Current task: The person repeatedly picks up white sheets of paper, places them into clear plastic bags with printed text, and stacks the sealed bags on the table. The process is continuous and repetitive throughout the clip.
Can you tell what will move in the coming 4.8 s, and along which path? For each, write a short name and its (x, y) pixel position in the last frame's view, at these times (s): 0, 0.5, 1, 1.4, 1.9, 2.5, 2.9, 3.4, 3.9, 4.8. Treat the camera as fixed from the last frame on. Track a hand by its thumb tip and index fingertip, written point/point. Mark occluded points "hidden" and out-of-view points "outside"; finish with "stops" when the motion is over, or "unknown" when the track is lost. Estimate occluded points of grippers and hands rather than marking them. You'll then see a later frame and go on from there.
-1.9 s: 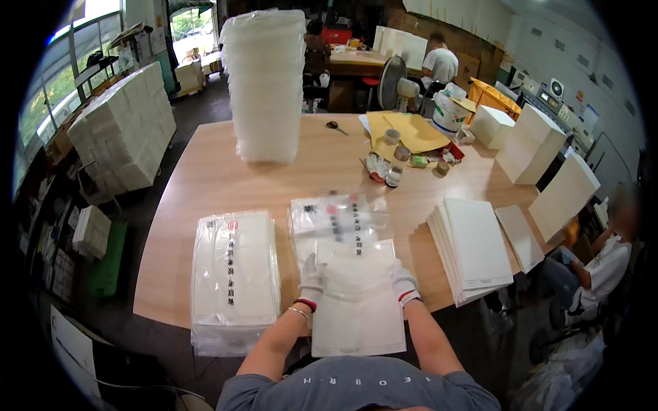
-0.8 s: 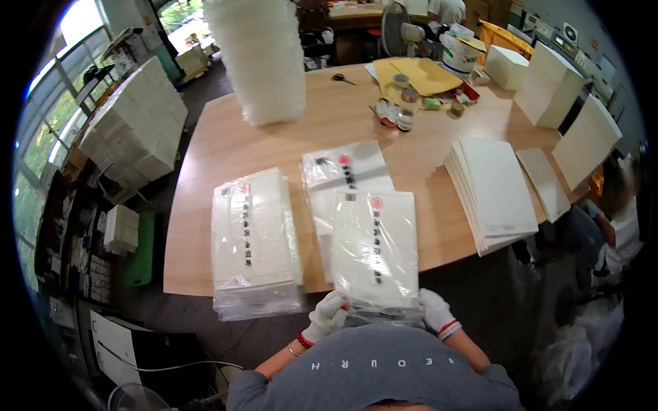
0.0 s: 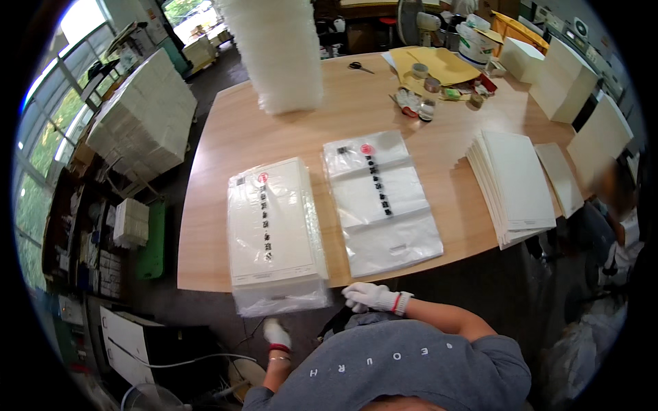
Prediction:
clear printed plastic bag: (380, 202) (383, 201) (379, 197) (387, 195) (407, 190) (394, 203) (390, 206) (393, 192) (392, 190) (399, 248)
white paper sheets: (517, 181) (517, 181) (517, 181) (517, 181) (522, 181) (487, 244) (469, 222) (410, 236) (396, 245) (399, 238)
left hand: (274, 317)/(276, 315) (399, 241)/(393, 238) (356, 192)/(359, 191) (402, 185)/(400, 170) (410, 219)/(414, 201) (453, 264)/(452, 262) (434, 262)/(433, 224) (427, 240)/(432, 221) (356, 228)/(351, 215) (371, 302)/(372, 302)
right hand: (348, 295)/(345, 295) (420, 283)/(417, 280) (416, 233)/(422, 224) (385, 223)/(386, 218) (508, 223)/(517, 204) (515, 256)/(509, 253) (455, 259)/(458, 257) (429, 237)/(434, 228) (429, 224)/(437, 203) (444, 283)/(438, 282)

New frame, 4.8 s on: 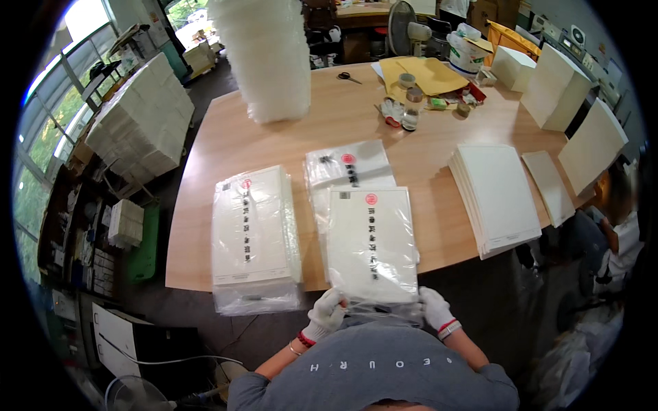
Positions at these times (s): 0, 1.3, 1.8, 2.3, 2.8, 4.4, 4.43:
clear printed plastic bag: (372, 255) (256, 232) stops
white paper sheets: (372, 246) (256, 222) stops
clear printed plastic bag: (347, 185) (363, 207) (363, 204) (363, 204) (379, 201) (389, 206) (382, 204)
white paper sheets: (498, 195) (498, 195) (498, 195) (498, 195) (502, 196) (404, 243) (395, 245)
left hand: (341, 306)/(342, 307) (370, 255)/(369, 249) (356, 219)/(356, 225) (378, 197)/(380, 181) (372, 222)/(375, 206) (423, 241)/(429, 231) (413, 237)/(418, 227)
right hand: (421, 293)/(415, 291) (388, 283)/(390, 273) (378, 248)/(383, 245) (369, 231)/(368, 223) (490, 246)/(500, 230) (415, 250)/(425, 234) (416, 243)/(430, 228)

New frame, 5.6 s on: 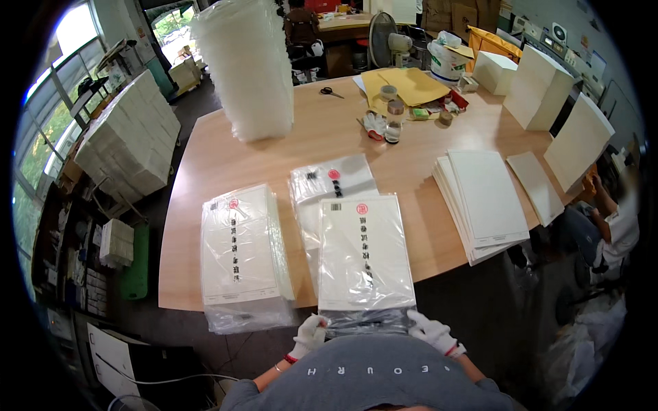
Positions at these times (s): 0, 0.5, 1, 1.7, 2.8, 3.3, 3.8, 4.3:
clear printed plastic bag: (364, 263) (265, 242) (242, 254) stops
white paper sheets: (364, 254) (264, 231) (241, 245) stops
clear printed plastic bag: (331, 197) (331, 197) (331, 197) (342, 215) (369, 216) (366, 229) (355, 230) (369, 226)
white paper sheets: (488, 197) (488, 197) (488, 197) (488, 197) (487, 197) (461, 251) (449, 253) (395, 265)
left hand: (322, 324)/(324, 324) (230, 319)/(238, 322) (266, 335)/(266, 331) (356, 251)/(353, 253) (352, 239)/(349, 221) (432, 270)/(436, 269) (414, 299)/(416, 268) (405, 263)/(411, 245)
right hand: (412, 324)/(412, 308) (325, 286)/(317, 286) (321, 310)/(318, 312) (367, 264)/(363, 267) (473, 242)/(484, 222) (442, 288)/(445, 280) (431, 278)/(435, 267) (400, 277)/(405, 264)

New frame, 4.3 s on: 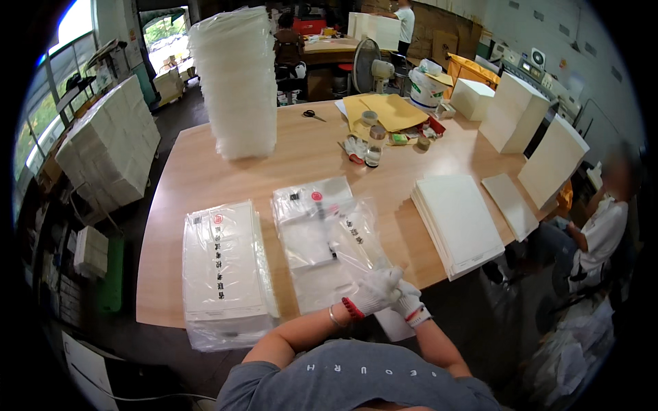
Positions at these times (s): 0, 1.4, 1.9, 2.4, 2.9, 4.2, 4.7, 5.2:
clear printed plastic bag: (355, 245) (350, 282) (249, 258) (222, 272) stops
white paper sheets: (376, 283) (348, 274) (248, 247) (220, 263) stops
clear printed plastic bag: (311, 242) (311, 242) (311, 242) (311, 242) (330, 236) (389, 218) (361, 244) (345, 246)
white paper sheets: (460, 221) (460, 221) (460, 221) (460, 221) (460, 221) (460, 221) (429, 275) (421, 267)
left hand: (387, 280)/(393, 262) (315, 339)/(317, 338) (212, 342)/(221, 337) (253, 362)/(251, 360) (342, 281)/(338, 278) (354, 269)/(356, 251) (402, 294)/(401, 293) (370, 284)/(367, 256)
right hand: (382, 294)/(386, 282) (405, 330)/(404, 320) (305, 304)/(296, 299) (313, 328)/(308, 330) (372, 313)/(367, 314) (455, 269)/(465, 252) (452, 297)/(443, 295) (413, 299)/(418, 286)

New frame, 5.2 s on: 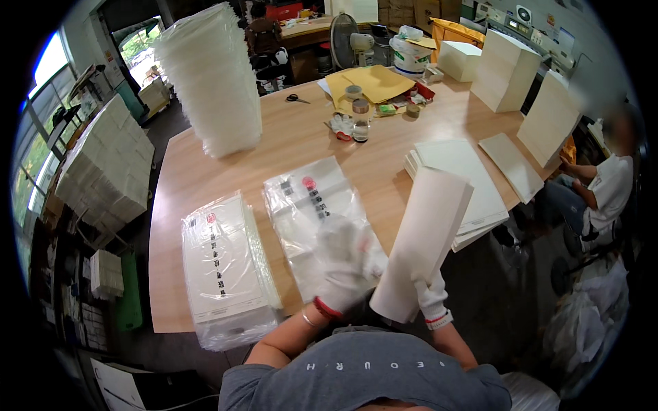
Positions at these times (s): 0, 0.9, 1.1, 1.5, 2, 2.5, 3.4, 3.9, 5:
clear printed plastic bag: (324, 231) (321, 210) (336, 213) (350, 267) (343, 268) (220, 270) stops
white paper sheets: (422, 241) (358, 254) (352, 261) (352, 265) (344, 260) (219, 257) stops
clear printed plastic bag: hidden hidden (302, 209) (302, 209) (302, 209) (302, 209) (322, 226) (317, 223) (334, 226)
left hand: (367, 265)/(359, 237) (335, 243)/(330, 232) (310, 250)/(303, 241) (330, 334)/(330, 324) (320, 326)/(323, 324) (198, 326)/(200, 327) (339, 259)/(337, 261) (315, 215)/(317, 212) (412, 265)/(417, 263)
right hand: (415, 277)/(419, 262) (383, 218)/(385, 205) (385, 235)/(386, 215) (401, 312)/(401, 293) (404, 293)/(398, 290) (267, 317)/(268, 323) (369, 290)/(365, 291) (346, 242)/(352, 234) (458, 226)/(463, 229)

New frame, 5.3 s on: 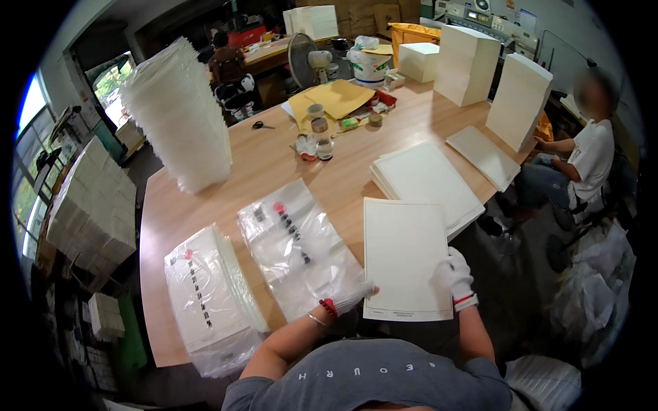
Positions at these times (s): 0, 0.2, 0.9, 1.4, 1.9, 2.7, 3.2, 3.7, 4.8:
clear printed plastic bag: (299, 252) (298, 251) (317, 245) (314, 233) (311, 241) (328, 280) (212, 288) (212, 299) (212, 299)
white paper sheets: (407, 259) (399, 258) (346, 270) (329, 274) (332, 287) (325, 271) (209, 277) (207, 290) (207, 290)
clear printed plastic bag: hidden hidden (250, 248) (250, 248) (250, 248) (250, 248) (250, 248) (250, 248) (267, 251)
left hand: (380, 286)/(383, 277) (386, 307)/(377, 282) (363, 282)/(365, 262) (291, 274)/(282, 263) (296, 299)/(283, 291) (308, 349)/(311, 348) (197, 359)/(201, 357) (287, 356)/(286, 358) (302, 230)/(302, 220)
right hand: (434, 267)/(426, 268) (408, 273)/(401, 268) (357, 279)/(361, 268) (358, 243)/(359, 230) (365, 266)/(364, 246) (397, 327)/(390, 319) (273, 327)/(267, 324) (315, 324)/(314, 326) (306, 258)/(305, 247)

